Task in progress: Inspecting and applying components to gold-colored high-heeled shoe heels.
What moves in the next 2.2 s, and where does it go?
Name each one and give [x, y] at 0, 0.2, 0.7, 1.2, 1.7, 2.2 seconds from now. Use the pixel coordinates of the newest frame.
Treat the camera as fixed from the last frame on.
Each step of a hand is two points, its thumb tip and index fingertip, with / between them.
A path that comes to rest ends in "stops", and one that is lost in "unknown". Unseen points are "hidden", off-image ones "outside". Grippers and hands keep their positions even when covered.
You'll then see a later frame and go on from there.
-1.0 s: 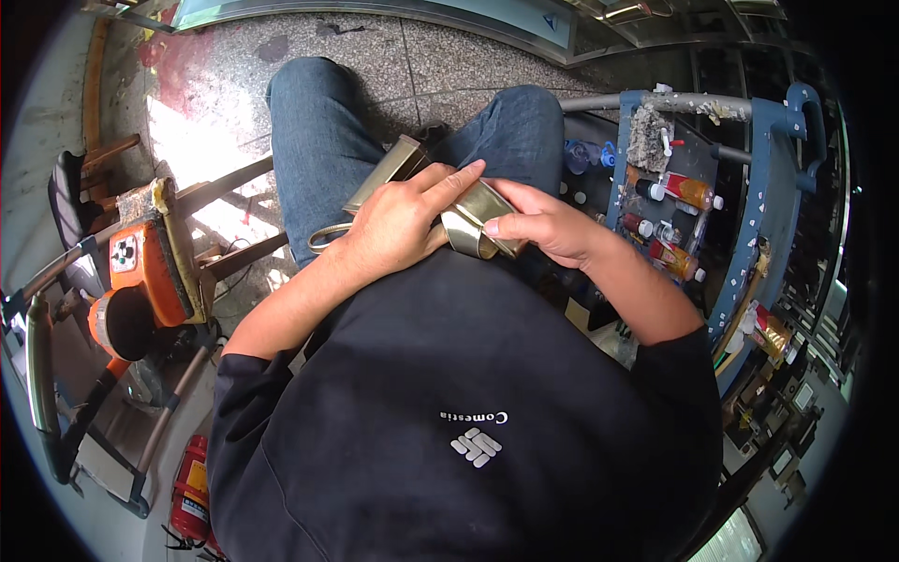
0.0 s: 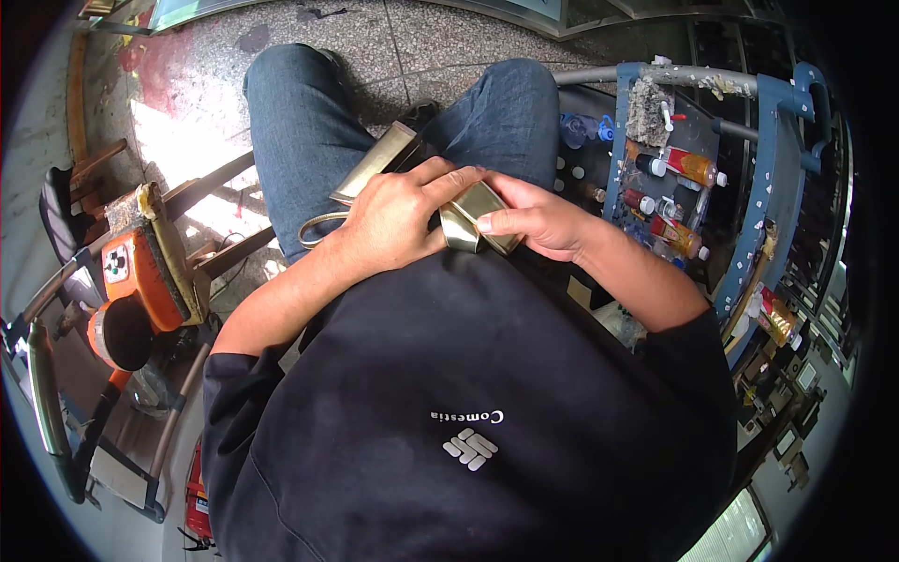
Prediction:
gold metallic high-heeled shoe: [437, 195] [437, 190] [482, 104] [491, 95] [492, 80] [453, 75]
left hand: [444, 219]/[475, 172] [442, 212]/[473, 164] [464, 120]/[450, 58] [481, 109]/[461, 66] [483, 117]/[449, 59] [475, 97]/[403, 43]
right hand: [484, 226]/[456, 188] [483, 219]/[457, 179] [531, 145]/[513, 63] [529, 110]/[522, 67] [533, 76]/[523, 37] [574, 87]/[553, 71]

